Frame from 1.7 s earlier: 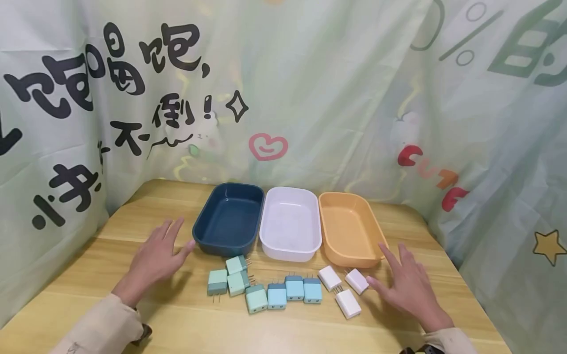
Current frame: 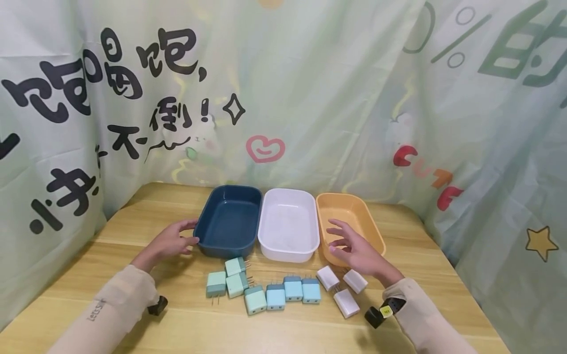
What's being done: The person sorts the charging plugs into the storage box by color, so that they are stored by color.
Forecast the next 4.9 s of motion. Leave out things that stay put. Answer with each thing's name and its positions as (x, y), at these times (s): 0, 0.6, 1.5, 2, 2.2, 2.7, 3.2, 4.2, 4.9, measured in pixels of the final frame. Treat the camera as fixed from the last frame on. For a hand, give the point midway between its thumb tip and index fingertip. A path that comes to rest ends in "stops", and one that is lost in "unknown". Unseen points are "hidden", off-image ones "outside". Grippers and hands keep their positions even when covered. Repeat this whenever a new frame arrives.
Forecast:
right hand: (333, 235) (325, 227) (289, 238) (275, 245) (269, 250) (256, 263) (249, 274) (245, 286) (242, 285)

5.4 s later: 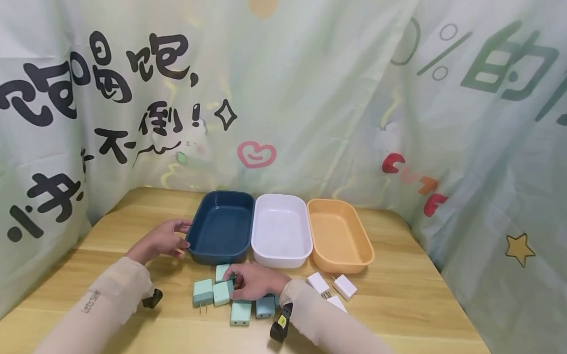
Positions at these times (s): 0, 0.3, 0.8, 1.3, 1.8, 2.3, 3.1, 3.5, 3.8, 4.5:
green charging plug: (223, 292) (223, 293) (221, 293) (218, 293) (218, 294) (223, 289) (226, 267) (227, 258) (226, 250) (227, 239)
right hand: (230, 290) (231, 291) (232, 293) (225, 296) (226, 298) (231, 291) (234, 270) (235, 261) (235, 254) (234, 243)

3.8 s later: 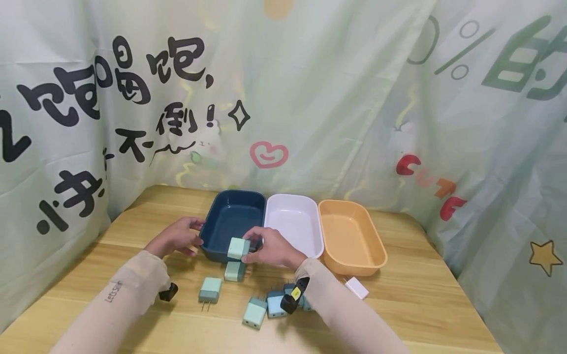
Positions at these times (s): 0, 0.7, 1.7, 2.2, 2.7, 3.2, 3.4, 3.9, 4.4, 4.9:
green charging plug: (238, 248) (239, 237) (237, 228) (235, 226) (229, 245) stops
right hand: (246, 252) (245, 242) (244, 232) (242, 230) (243, 226) (245, 228) (247, 232) (251, 249) (254, 273) (258, 293)

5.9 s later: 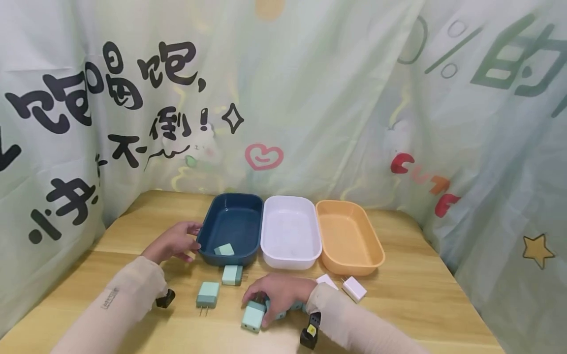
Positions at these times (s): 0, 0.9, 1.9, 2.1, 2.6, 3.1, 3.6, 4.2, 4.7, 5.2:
green charging plug: (253, 316) (244, 307) (235, 284) (235, 280) (234, 265) (234, 256) (232, 245) (232, 234) (232, 228) (233, 226)
right hand: (257, 317) (251, 308) (242, 287) (241, 282) (240, 269) (240, 259) (237, 248) (238, 236) (238, 230) (239, 227)

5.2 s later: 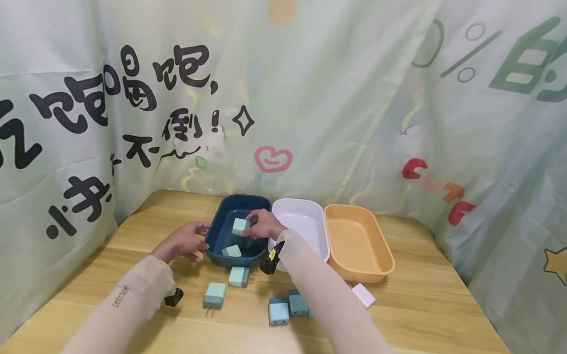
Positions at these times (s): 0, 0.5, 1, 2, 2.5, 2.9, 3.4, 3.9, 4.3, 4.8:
green charging plug: (239, 276) (239, 276) (239, 276) (239, 276) (239, 276) (239, 276) (238, 284) (239, 290) (239, 290) (237, 282)
right hand: (247, 229) (246, 228) (249, 225) (252, 246) (250, 264) (249, 279) (247, 284) (248, 292) (248, 293) (246, 284)

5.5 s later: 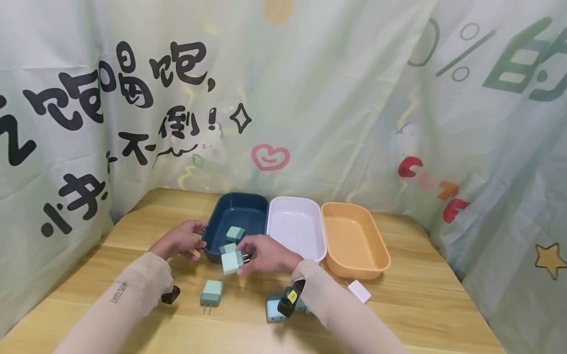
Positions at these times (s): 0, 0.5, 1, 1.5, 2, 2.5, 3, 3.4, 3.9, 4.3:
green charging plug: (232, 262) (232, 249) (236, 236) (239, 227) (241, 221) (241, 217) (241, 216) (244, 215) stops
right hand: (241, 265) (240, 252) (245, 240) (247, 230) (249, 224) (249, 219) (249, 217) (251, 213) (251, 220) (245, 233)

